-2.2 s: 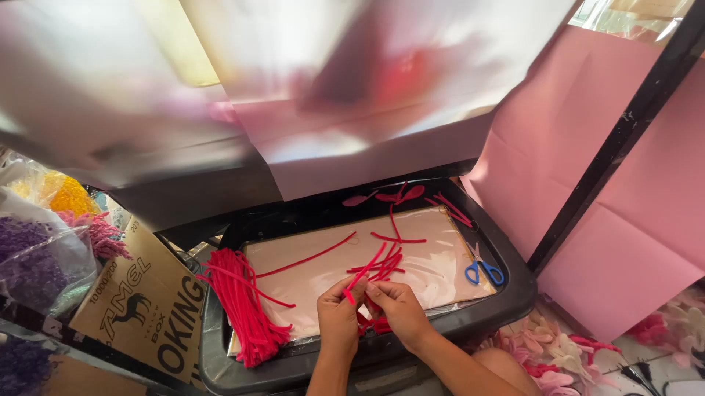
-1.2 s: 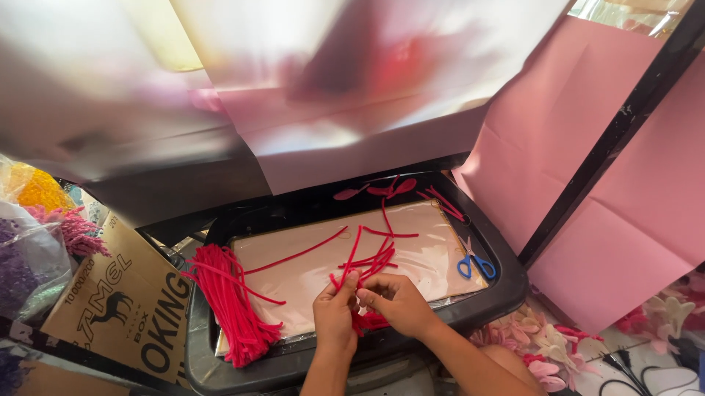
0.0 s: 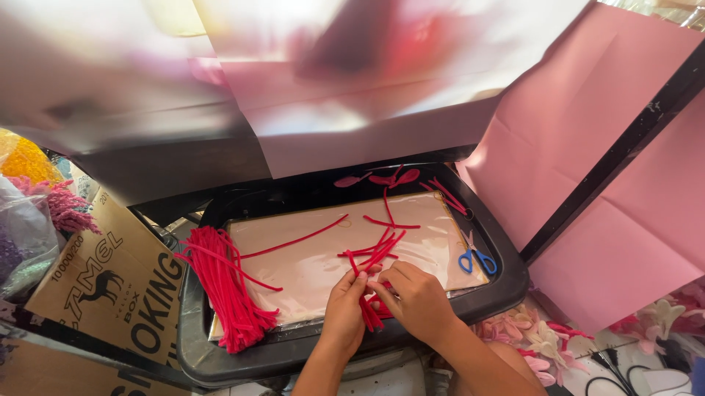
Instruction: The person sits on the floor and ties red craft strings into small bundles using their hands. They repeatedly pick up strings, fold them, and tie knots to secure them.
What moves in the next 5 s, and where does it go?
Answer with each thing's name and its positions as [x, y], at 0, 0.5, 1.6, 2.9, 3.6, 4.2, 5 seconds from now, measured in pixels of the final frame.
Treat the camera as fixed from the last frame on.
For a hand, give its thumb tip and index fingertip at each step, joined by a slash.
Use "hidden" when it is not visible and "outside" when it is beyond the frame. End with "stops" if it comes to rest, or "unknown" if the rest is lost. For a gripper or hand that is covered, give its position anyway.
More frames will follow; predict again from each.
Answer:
red pipe cleaner bundle with long stems: [362, 288] [357, 288] [358, 280] [357, 286] [358, 287] [361, 285] [347, 290]
left hand: [364, 271]/[380, 269] [355, 273]/[364, 266] [363, 279]/[367, 275] [361, 286]/[365, 284] [364, 285]/[364, 289] [360, 274]/[369, 272] [340, 278]/[342, 282]
right hand: [371, 282]/[380, 285] [359, 285]/[368, 284] [363, 280]/[367, 284] [364, 297]/[365, 298] [379, 301]/[387, 314] [373, 294]/[364, 302] [354, 299]/[365, 321]

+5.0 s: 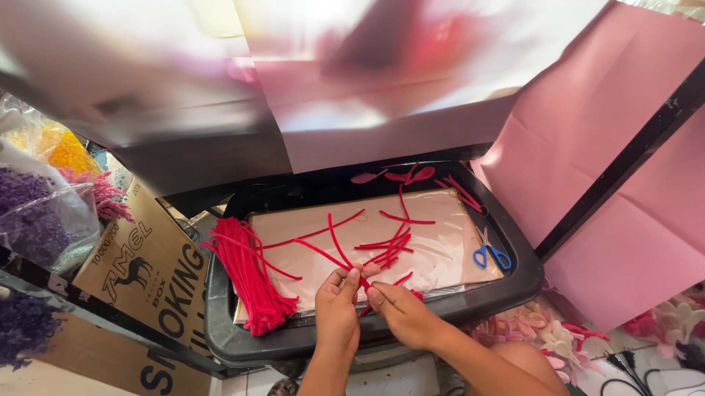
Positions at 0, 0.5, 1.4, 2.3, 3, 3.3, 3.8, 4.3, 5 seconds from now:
red pipe cleaner bundle with long stems: [362, 280] [365, 281] [376, 279] [360, 278] [371, 278] [372, 276] [385, 275] [384, 272] [379, 274]
left hand: [356, 269]/[357, 273] [357, 267]/[359, 268] [374, 271]/[378, 274] [331, 253]/[332, 254] [376, 276]/[373, 273] [379, 275]/[376, 274] [393, 275]/[394, 275] [388, 270]/[387, 272] [384, 273]/[384, 271]
right hand: [369, 290]/[380, 311] [374, 289]/[382, 307] [390, 286]/[381, 283] [392, 290]/[402, 319] [385, 297]/[390, 279] [390, 280]/[386, 281] [399, 278]/[396, 297] [392, 274]/[395, 290] [387, 279]/[381, 282]

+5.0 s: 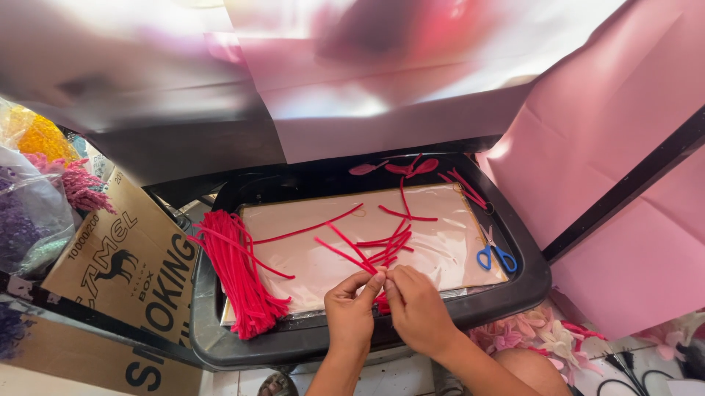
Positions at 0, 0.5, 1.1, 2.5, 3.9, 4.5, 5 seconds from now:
red pipe cleaner bundle with long stems: [378, 276] [374, 275] [396, 276] [391, 294] stops
left hand: [383, 275]/[384, 273] [370, 262]/[374, 260] [308, 245]/[309, 239] [396, 291]/[396, 288] [388, 309]/[388, 311] stops
right hand: [387, 281]/[381, 284] [388, 288]/[397, 310] [406, 283]/[403, 303] [392, 308]/[396, 309] [389, 305]/[396, 300] [394, 300]/[403, 296] [392, 297]/[399, 297]

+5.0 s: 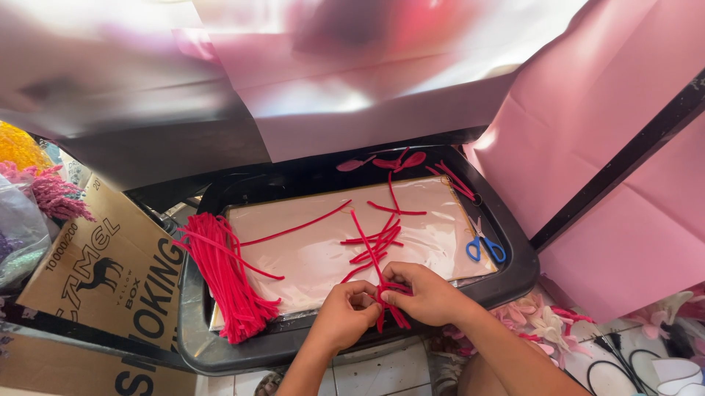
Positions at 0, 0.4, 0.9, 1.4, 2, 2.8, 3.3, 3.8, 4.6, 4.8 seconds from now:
red pipe cleaner bundle with long stems: [383, 290] [386, 288] [390, 287] [389, 293] [394, 323] [389, 312] [388, 305] [391, 300] [390, 307] [386, 312]
left hand: [378, 307]/[380, 306] [388, 300]/[377, 317] [393, 297]/[409, 303] [387, 289]/[410, 304] [389, 336]/[404, 338] [375, 340]/[391, 329] [379, 307]/[384, 301] [391, 304]/[396, 315] [393, 309]/[401, 317] [394, 321]/[402, 330]
right hand: [383, 293]/[389, 293] [380, 288]/[390, 289] [392, 287]/[400, 306] [391, 283]/[401, 300] [398, 319]/[403, 322] [386, 307]/[401, 309] [388, 301]/[397, 305] [385, 294]/[397, 301] [385, 299]/[391, 307] [388, 312]/[391, 314]

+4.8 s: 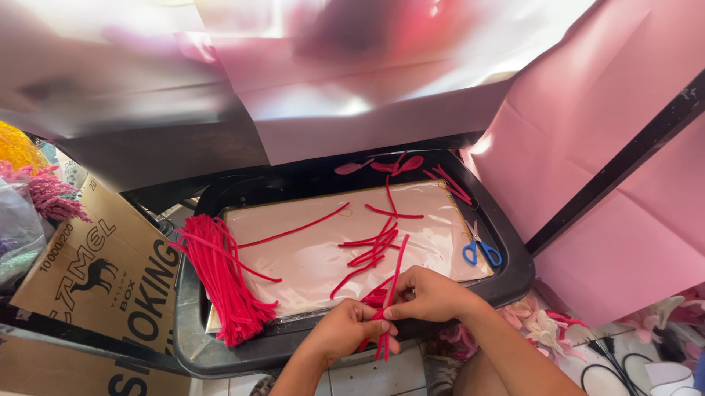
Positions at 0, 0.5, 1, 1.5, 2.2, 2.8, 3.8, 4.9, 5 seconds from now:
red pipe cleaner bundle with long stems: [383, 315] [387, 269] [382, 248] [370, 270] [381, 283] [370, 305] [330, 310] [316, 315] [316, 315]
bunch of short red pipe cleaner pieces: [376, 297] [376, 297] [376, 297] [376, 297] [376, 297] [376, 297] [376, 297] [372, 263] [368, 261]
left hand: [391, 324]/[399, 333] [310, 268]/[320, 275] [363, 276]/[372, 266] [367, 274]/[374, 283] [386, 284]/[389, 280] [380, 309]/[379, 313] [335, 322]/[328, 329] [322, 321]/[315, 327] [322, 321]/[314, 325]
right hand: [385, 315]/[388, 317] [384, 268]/[391, 280] [389, 253]/[390, 256] [381, 280]/[381, 267] [386, 270]/[385, 286] [418, 254]/[401, 243] [391, 306]/[381, 268] [387, 268]/[383, 266] [380, 263]/[375, 260]

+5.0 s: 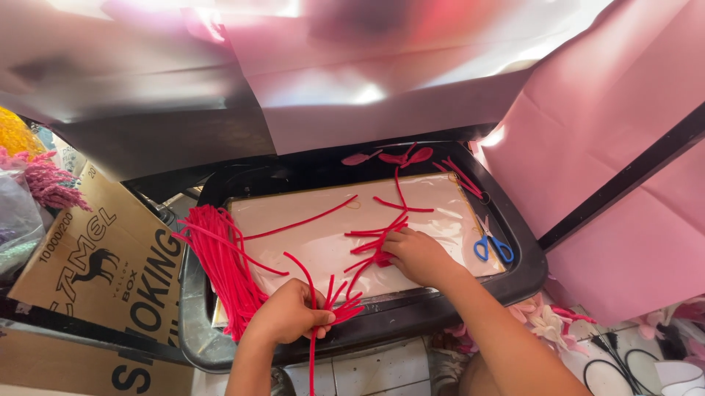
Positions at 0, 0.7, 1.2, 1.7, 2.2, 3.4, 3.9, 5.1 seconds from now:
red pipe cleaner bundle with long stems: [327, 310] [317, 304] [338, 310] [373, 298] [383, 299] [408, 262] stops
bunch of short red pipe cleaner pieces: [383, 257] [342, 251] [342, 260] stops
loose pile of cut red pipe cleaners: [378, 234] [373, 209] stops
left hand: [332, 317]/[325, 321] [324, 310]/[314, 308] [344, 317]/[337, 324] [376, 309]/[371, 309] [388, 307]/[384, 309] [400, 279]/[407, 265] [400, 279]/[408, 263] [406, 282]/[410, 283]
right hand: [390, 258]/[385, 255] [341, 255]/[350, 256] [364, 261]/[363, 262] [380, 281]/[371, 259] [396, 302]/[401, 308] [416, 266]/[413, 266] [421, 268]/[409, 263] [419, 271]/[412, 270]

